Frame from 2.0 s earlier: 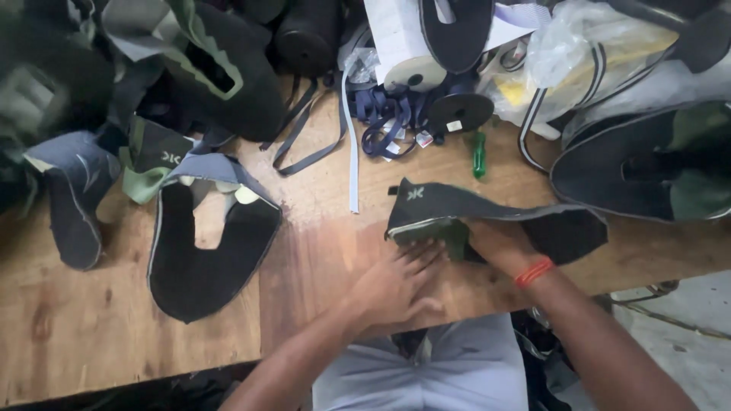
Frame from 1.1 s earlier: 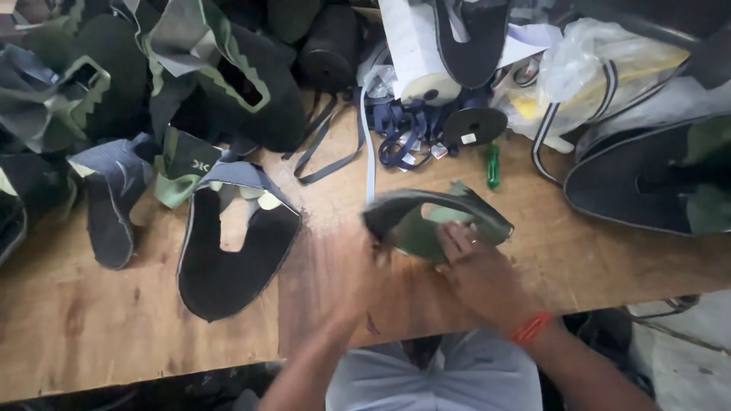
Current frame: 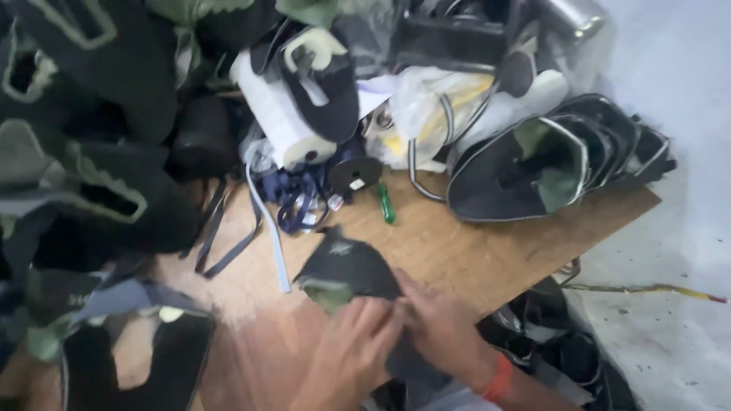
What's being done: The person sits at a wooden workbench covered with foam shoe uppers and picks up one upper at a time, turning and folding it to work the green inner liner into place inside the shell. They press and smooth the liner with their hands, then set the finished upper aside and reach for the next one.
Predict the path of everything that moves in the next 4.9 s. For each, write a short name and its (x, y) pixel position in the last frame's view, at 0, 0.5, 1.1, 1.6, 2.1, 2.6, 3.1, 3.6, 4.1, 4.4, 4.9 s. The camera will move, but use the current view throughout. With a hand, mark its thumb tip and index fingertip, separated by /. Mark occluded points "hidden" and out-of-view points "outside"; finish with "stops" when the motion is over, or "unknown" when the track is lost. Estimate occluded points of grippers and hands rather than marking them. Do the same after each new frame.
black shoe upper with green liner: (363, 291) (512, 170) (488, 166) stops
blue-grey shoe upper: (137, 348) (137, 348) (82, 401) (216, 265) (373, 294) (367, 304) (339, 297) (307, 269) (318, 267) (307, 266) (3, 297)
left hand: (387, 358)/(391, 312) (296, 357)/(293, 344) (141, 305)/(132, 317) (202, 286)/(208, 267) (367, 347)/(362, 302) (372, 366)/(378, 347) (337, 342)/(341, 317) (324, 290)/(324, 258) (361, 302)/(332, 275) (329, 323)/(327, 297) (25, 386)/outside
right hand: (401, 314)/(399, 265) (533, 190)/(538, 190) (462, 237)/(460, 251) (459, 261)/(459, 265) (434, 283)/(428, 265) (458, 225)/(435, 253) (418, 300)/(400, 287) (374, 287)/(384, 256) (385, 263)/(373, 252) (386, 278)/(373, 260) (364, 296)/(359, 282)

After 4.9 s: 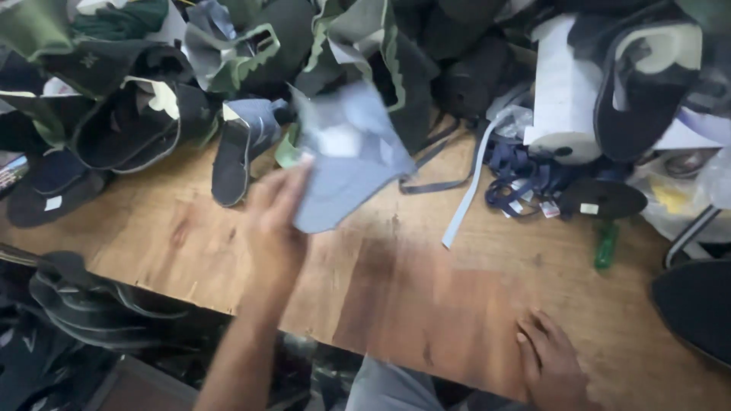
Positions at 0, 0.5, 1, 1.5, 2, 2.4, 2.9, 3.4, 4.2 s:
blue-grey shoe upper: (346, 154) (212, 73) (244, 118) stops
black shoe upper with green liner: (383, 63) (383, 63) (380, 63) (504, 300) (531, 388) outside (536, 396) (513, 293) (539, 260)
left hand: (305, 211)/(316, 165) (250, 137)/(249, 118) (411, 112)/(398, 105) (496, 334)/(487, 334) (507, 290)/(539, 274) (511, 314)/(540, 305) (458, 262)/(492, 263) (492, 329)/(522, 323) (499, 293)/(506, 278)
right hand: (518, 338)/(524, 321) (519, 338)/(520, 325) (518, 347)/(524, 335) (550, 341)/(578, 310) (565, 401)/(570, 350) outside/(576, 367) outside/(582, 357) (567, 319)/(557, 291) (525, 315)/(537, 292)

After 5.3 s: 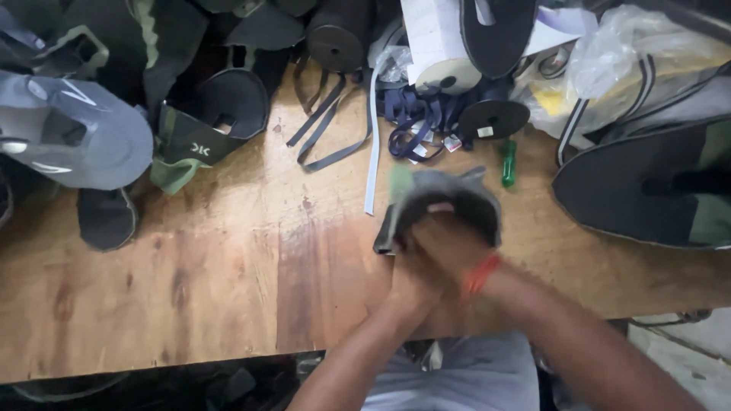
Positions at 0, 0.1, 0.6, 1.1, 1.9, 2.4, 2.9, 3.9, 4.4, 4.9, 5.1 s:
black shoe upper with green liner: (440, 208) (453, 182) (459, 182) (478, 204) (482, 220) (444, 183) (449, 215) (440, 242) (449, 212) (455, 255) (456, 244)
left hand: (444, 262)/(437, 229) (445, 256)/(438, 225) (449, 252)/(444, 221) (454, 242)/(456, 225) (461, 253)/(464, 244) (428, 225)/(433, 213) (431, 231)/(426, 216) (424, 260)/(427, 247) (436, 233)/(434, 225) (429, 289)/(445, 270) (422, 291)/(433, 267)
right hand: (443, 228)/(444, 226) (446, 217)/(447, 214) (446, 221)/(455, 215) (467, 232)/(467, 221) (456, 245)/(440, 223) (457, 247)/(445, 220) (462, 254)/(451, 225) (456, 272)/(444, 237) (462, 263)/(452, 235) (462, 289)/(452, 249) (455, 284)/(452, 245)

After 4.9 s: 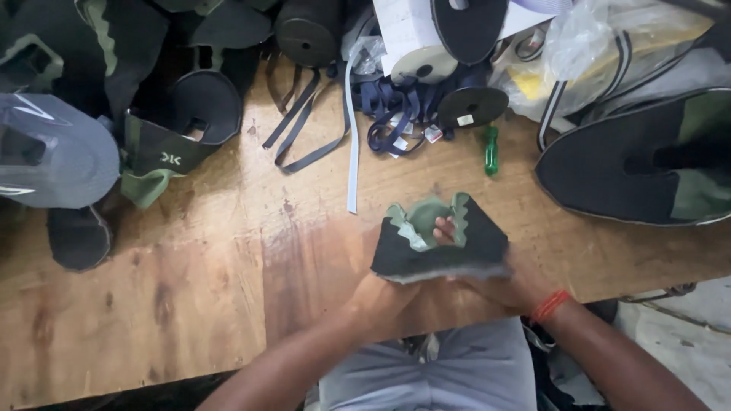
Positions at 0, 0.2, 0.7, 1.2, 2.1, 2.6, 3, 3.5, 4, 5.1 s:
black shoe upper with green liner: (440, 242) (439, 231) (449, 212) (407, 208) (402, 216) (409, 215) (411, 226) (411, 233) (410, 226) (448, 230)
left hand: (415, 278)/(431, 258) (408, 280)/(418, 255) (420, 275)/(421, 269) (414, 218)/(417, 210) (417, 233)/(421, 205) (419, 209)/(422, 195) (404, 231)/(411, 211) (409, 249)/(410, 229) (407, 265)/(419, 241) (438, 243)/(411, 202)
right hand: (448, 276)/(435, 235) (440, 271)/(435, 232) (456, 241)/(457, 223) (424, 254)/(425, 221) (441, 231)/(432, 221) (453, 230)/(446, 209) (443, 261)/(440, 245) (437, 297)/(437, 246) (434, 258)/(427, 239) (449, 269)/(442, 278)

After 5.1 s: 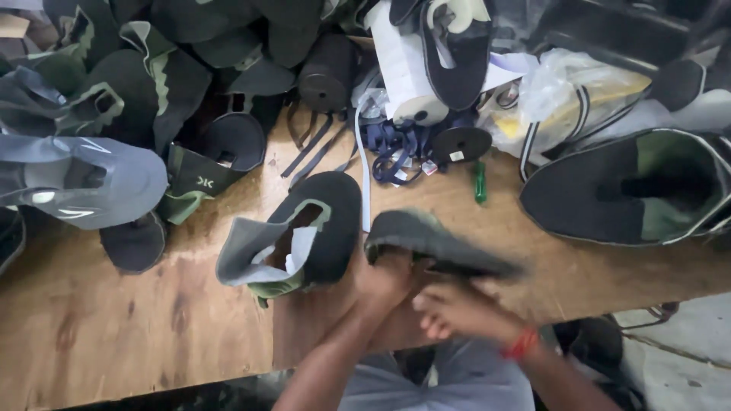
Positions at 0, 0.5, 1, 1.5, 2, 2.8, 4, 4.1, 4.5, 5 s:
black shoe upper with green liner: (434, 243) (457, 236) (462, 245) (468, 240) (462, 245) (457, 255) (462, 245) (468, 246) (576, 224) (572, 209)
left hand: (425, 255)/(402, 219) (410, 248)/(408, 240) (412, 259)/(405, 260) (422, 266)/(427, 260) (422, 271)/(420, 266) (437, 297)/(427, 267) (437, 317)/(437, 290) (440, 321)/(437, 284) (445, 326)/(440, 281) (372, 305)/(372, 295)
right hand: (436, 280)/(429, 287) (443, 247)/(434, 227) (426, 258)/(433, 233) (449, 244)/(440, 226) (454, 257)/(444, 235) (453, 289)/(435, 266) (403, 285)/(392, 259) (417, 296)/(400, 270) (584, 243)/(598, 244) (529, 250)/(521, 279)

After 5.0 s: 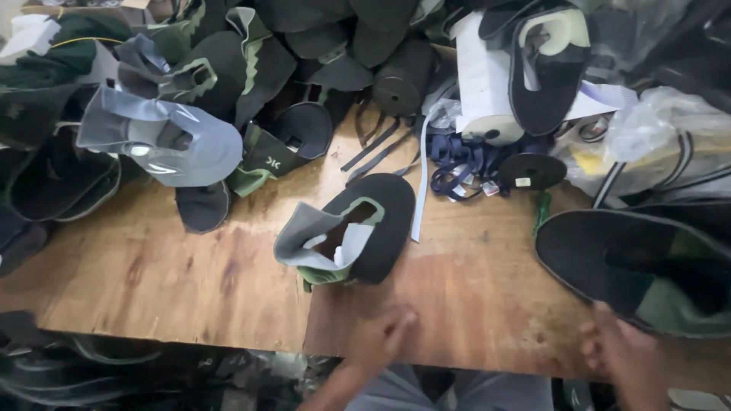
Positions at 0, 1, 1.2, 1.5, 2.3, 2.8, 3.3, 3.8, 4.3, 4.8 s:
black shoe upper with green liner: (346, 232) (480, 253) (538, 288) (528, 305) (489, 253) (498, 253) (497, 257) (507, 231) (510, 257) (505, 271)
left hand: (420, 323)/(421, 314) (443, 291)/(449, 266) (486, 327)/(494, 294) (513, 361)/(525, 345) (486, 302)/(473, 268) (471, 294)/(465, 291) (492, 301)/(482, 289) (499, 298)/(490, 264) (501, 292)/(496, 270) (498, 296)/(496, 263)
right hand: (602, 307)/(585, 335) (524, 279)/(522, 245) (600, 276)/(584, 274) (619, 279)/(579, 287) (498, 280)/(497, 267) (496, 286)/(501, 267) (495, 277)/(497, 277) (490, 244)/(487, 228) (483, 269)/(474, 261) (496, 273)/(495, 248)

